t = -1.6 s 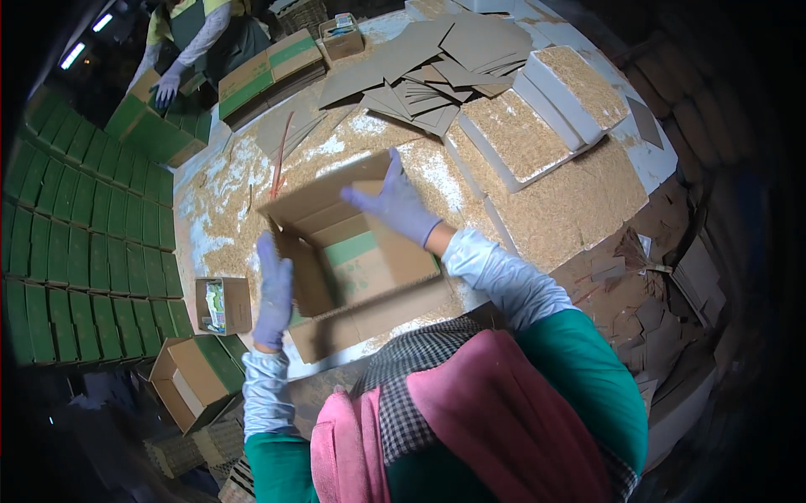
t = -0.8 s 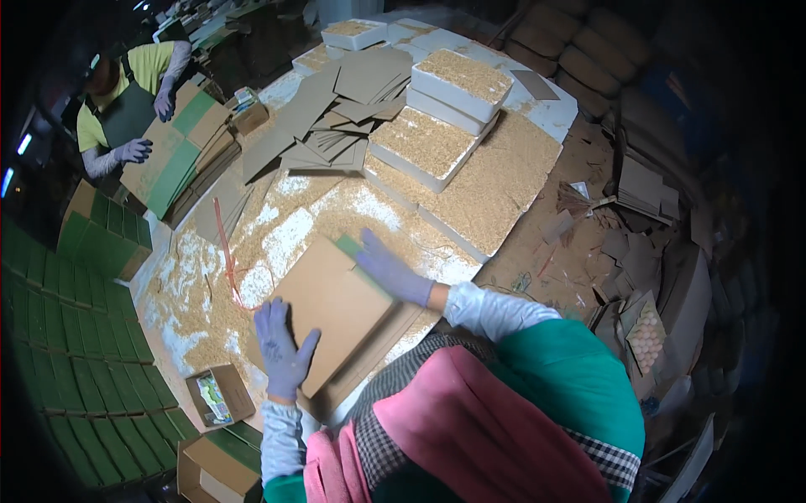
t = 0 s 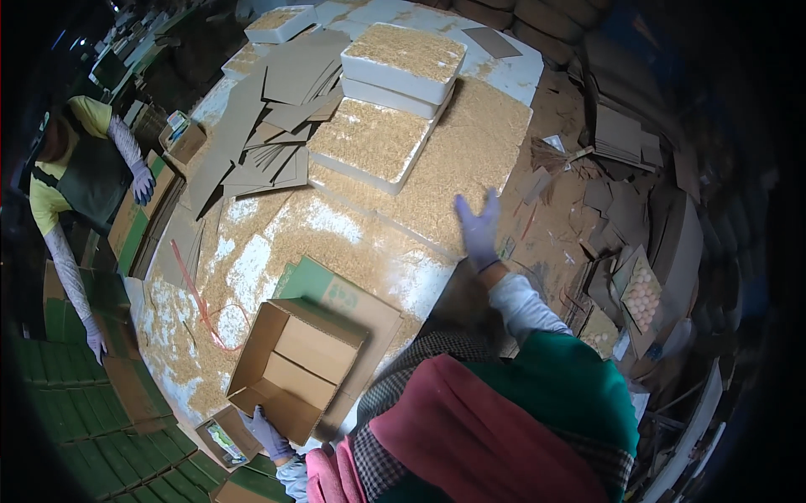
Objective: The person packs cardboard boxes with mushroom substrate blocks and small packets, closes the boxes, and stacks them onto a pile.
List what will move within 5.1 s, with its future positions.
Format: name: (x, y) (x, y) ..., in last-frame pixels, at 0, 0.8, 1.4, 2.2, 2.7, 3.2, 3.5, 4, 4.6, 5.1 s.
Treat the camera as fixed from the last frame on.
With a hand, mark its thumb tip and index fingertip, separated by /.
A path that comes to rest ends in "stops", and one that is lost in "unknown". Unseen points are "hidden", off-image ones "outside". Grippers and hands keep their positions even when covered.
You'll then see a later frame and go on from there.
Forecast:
green and brown cardboard box: (296, 367) (284, 357) (303, 344) (303, 337) (303, 337) (303, 337) (303, 337) (303, 337) (310, 335) (217, 426)
white foam tray of substrate: (435, 204) (342, 282) (300, 338) (305, 342) (305, 342) (305, 342) (305, 342) hidden hidden hidden
brown cardboard sheet: hidden hidden hidden (286, 100) (233, 225) (239, 239) (268, 322) (288, 349) (315, 333) (230, 417)
small colorful packet: hidden hidden hidden hidden hidden (240, 409) (323, 362) hidden hidden hidden
left hand: (257, 406)/(242, 394) (252, 360)/(244, 352) (258, 374)/(251, 366) (246, 431)/(246, 442) (240, 433)/(232, 438) (232, 412)/(232, 418) (261, 412)/(257, 412) (316, 369)/(298, 353) (305, 358)/(286, 360) outside
right hand: (458, 199)/(491, 188) (398, 246)/(398, 208) (319, 307)/(320, 290) (327, 108)/(313, 93) (299, 233)/(286, 220) (319, 251)/(298, 245) (315, 323)/(313, 273) (301, 332)/(281, 316) (338, 300)/(330, 241) (259, 399)/(247, 388)

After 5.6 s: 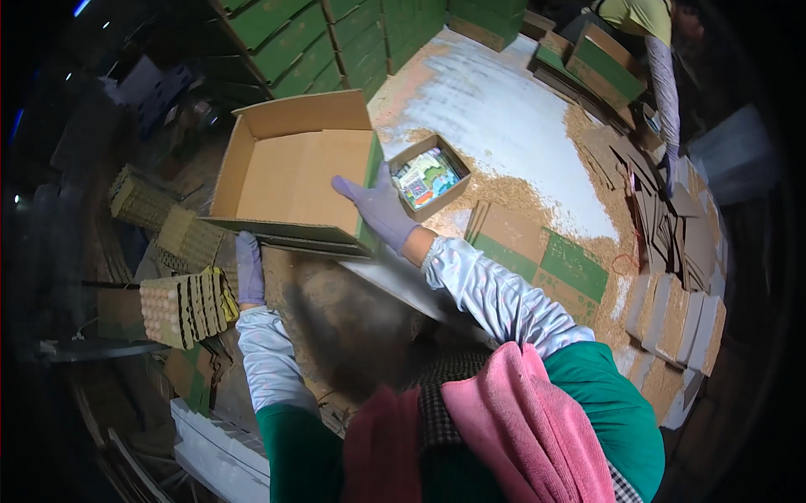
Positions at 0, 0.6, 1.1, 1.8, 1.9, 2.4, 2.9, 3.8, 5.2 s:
green and brown cardboard box: (535, 264) (539, 282) (620, 292) (594, 307) (592, 304) (589, 300) (556, 293) (573, 294) (578, 300)
white foam tray of substrate: (708, 333) (708, 333) (708, 333) (708, 333) (708, 333) (708, 333) (697, 325) (573, 296) (573, 300)
left hand: (243, 234)/(239, 223) (457, 315)/(453, 276) (561, 263)/(568, 228) (577, 290)/(579, 276) (575, 309)/(587, 278) (495, 245)/(489, 216) (507, 243)/(510, 209) (542, 244)/(538, 223) (416, 177)/(394, 166)
right hand: (339, 181)/(369, 168) (540, 358)/(572, 328) (663, 264)/(643, 247) (606, 311)/(626, 286) (610, 302)/(625, 286) (536, 337)/(544, 297) (702, 351)/(696, 345) (606, 310)/(620, 291) (707, 313)/(723, 305)

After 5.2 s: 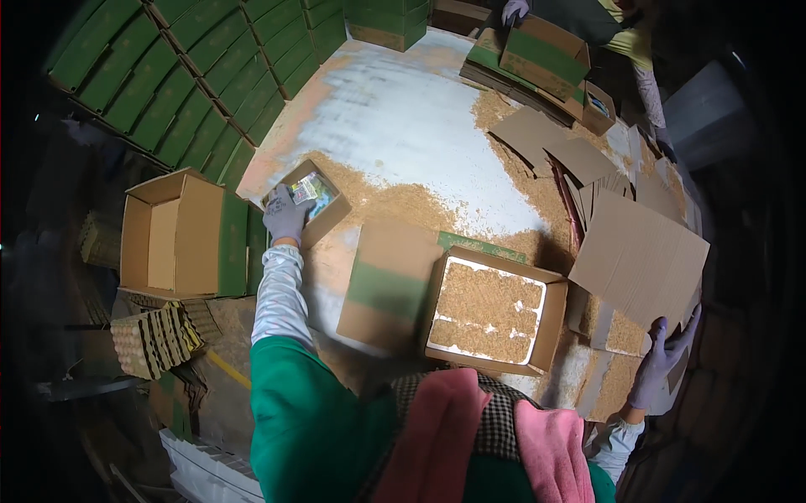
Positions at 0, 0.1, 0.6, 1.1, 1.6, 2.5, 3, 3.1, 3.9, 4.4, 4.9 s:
green and brown cardboard box: (494, 312) (494, 312) (494, 312) (494, 312) (475, 303) (150, 220) (158, 206) stops
green and brown cardboard box: (390, 287) (390, 287) (390, 287) (390, 287) (390, 287) (390, 287) (432, 301) (442, 305) (499, 336) (489, 320) (485, 312)
brown cardboard sheet: (639, 262) (640, 265) (502, 294) (494, 318) (474, 307) (143, 208) hidden hidden hidden hidden hidden
left hand: (310, 201)/(290, 193) (309, 201)/(292, 197) (439, 302)/(446, 297) (442, 317)/(439, 272) (454, 316)/(437, 281) (156, 276)/(149, 263) (370, 340)/(362, 299) (367, 339)/(359, 299) (466, 295)/(497, 261) (468, 324)/(479, 293) (386, 270)/(389, 250)
right hand: (669, 319)/(692, 305) (671, 333)/(690, 317) (530, 347)/(545, 324) (573, 330)/(583, 313) (515, 318)/(526, 297) (182, 197)/(232, 184) (464, 378)/(512, 340) (470, 374)/(514, 346) (502, 297)/(546, 267) (526, 313)/(550, 293) (418, 334)/(436, 316)

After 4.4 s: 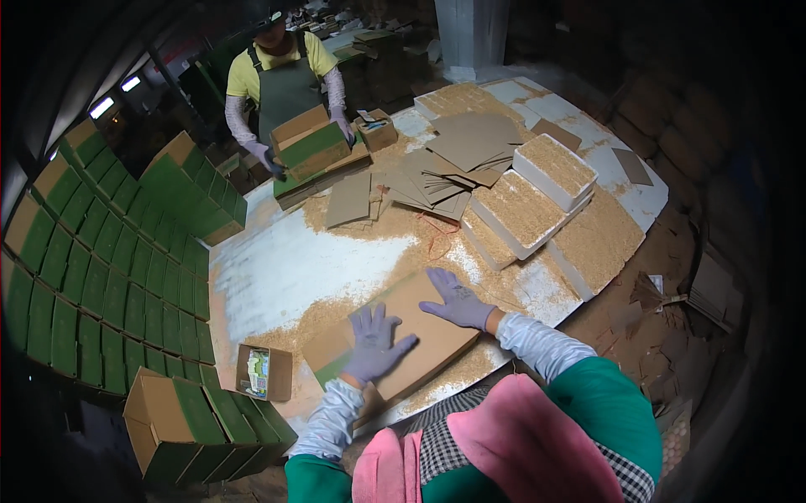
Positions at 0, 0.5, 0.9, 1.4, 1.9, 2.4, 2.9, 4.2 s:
white foam tray of substrate: (518, 210) (518, 210) (515, 213) (502, 244) (413, 325) (420, 347) (414, 359) hidden
brown cardboard sheet: hidden hidden hidden hidden hidden (447, 147) (466, 146) (400, 336)
left hand: (405, 348)/(391, 325) (335, 367)/(329, 355) (342, 370)/(316, 355) (351, 354)/(326, 342) (366, 336)/(344, 322) (273, 387)/(259, 391) (265, 390)/(252, 399) (412, 376)/(401, 360)
right hand: (429, 303)/(432, 275) (367, 383)/(375, 364) (539, 227)/(542, 232) (542, 248)/(534, 241) (432, 303)/(444, 270) (448, 318)/(443, 284) (483, 195)/(483, 178) (456, 329)/(441, 312)

